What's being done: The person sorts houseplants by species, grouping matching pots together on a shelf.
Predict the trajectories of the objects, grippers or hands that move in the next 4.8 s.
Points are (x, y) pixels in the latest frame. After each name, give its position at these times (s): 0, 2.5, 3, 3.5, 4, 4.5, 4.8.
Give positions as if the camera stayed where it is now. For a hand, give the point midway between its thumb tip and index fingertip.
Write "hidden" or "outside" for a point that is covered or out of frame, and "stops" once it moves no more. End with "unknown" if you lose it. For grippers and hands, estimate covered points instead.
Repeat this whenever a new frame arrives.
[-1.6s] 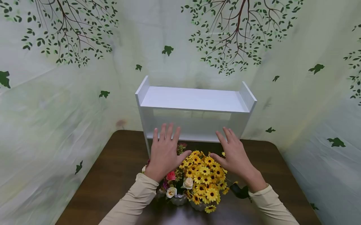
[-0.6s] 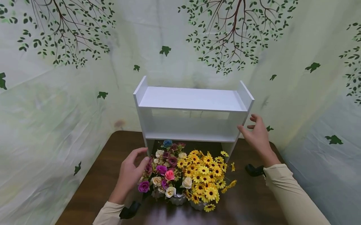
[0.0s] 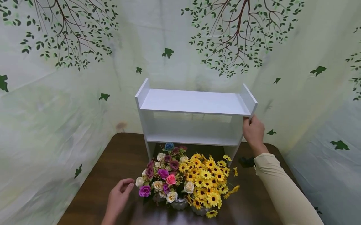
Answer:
white pot of magenta and cream roses: (154, 185) (142, 184) (151, 152) (164, 104) (212, 78) (229, 81) (232, 83)
left hand: (128, 181) (133, 190) unknown

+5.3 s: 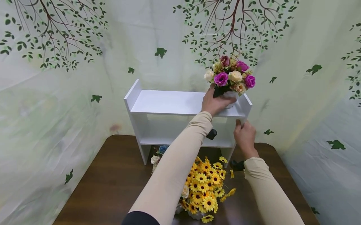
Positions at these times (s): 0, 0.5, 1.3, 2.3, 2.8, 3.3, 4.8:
twine-tied pot of pink and cream roses: (183, 196) (183, 196) (183, 196) (183, 196) (183, 196) (173, 198) (160, 191)
left hand: (221, 90) (225, 92) (215, 93) (143, 177) (159, 196) (176, 203) (156, 195)

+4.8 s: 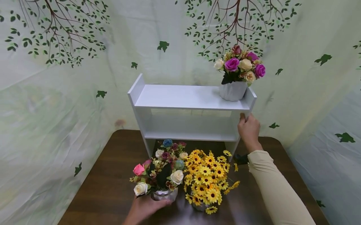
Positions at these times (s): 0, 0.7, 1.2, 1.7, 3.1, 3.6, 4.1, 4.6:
twine-tied pot of pink and cream roses: (161, 181) (153, 147) (155, 91) (181, 66) (187, 67) (195, 72) (197, 74) (197, 75)
left hand: (160, 188) (153, 151) (157, 101) (177, 76) (183, 74) (190, 78) (191, 81) (192, 82)

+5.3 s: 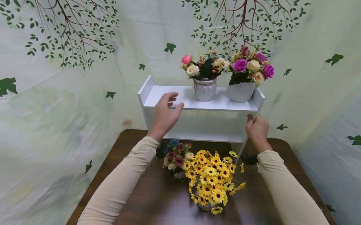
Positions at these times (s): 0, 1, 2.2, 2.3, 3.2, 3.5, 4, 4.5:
twine-tied pot of mauve, cream and blue roses: (178, 159) (178, 159) (176, 158) (176, 158) (171, 159) (159, 162) (146, 153) hidden
left hand: (176, 99) (159, 169) (173, 167) (173, 168) (170, 168) (159, 167) (149, 157) unknown

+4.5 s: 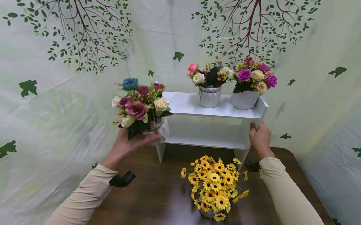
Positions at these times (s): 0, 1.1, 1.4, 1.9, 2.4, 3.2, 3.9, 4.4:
twine-tied pot of mauve, cream and blue roses: hidden (162, 62) (165, 69) (167, 75) (166, 80) stops

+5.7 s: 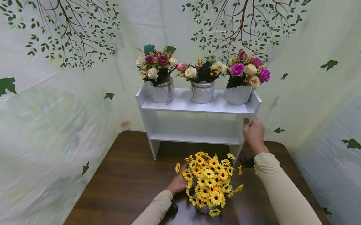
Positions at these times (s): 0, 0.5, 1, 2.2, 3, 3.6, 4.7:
small pot of yellow daisies: (199, 165) (191, 162) (183, 159) (176, 132) (202, 123) (210, 125) (219, 124)

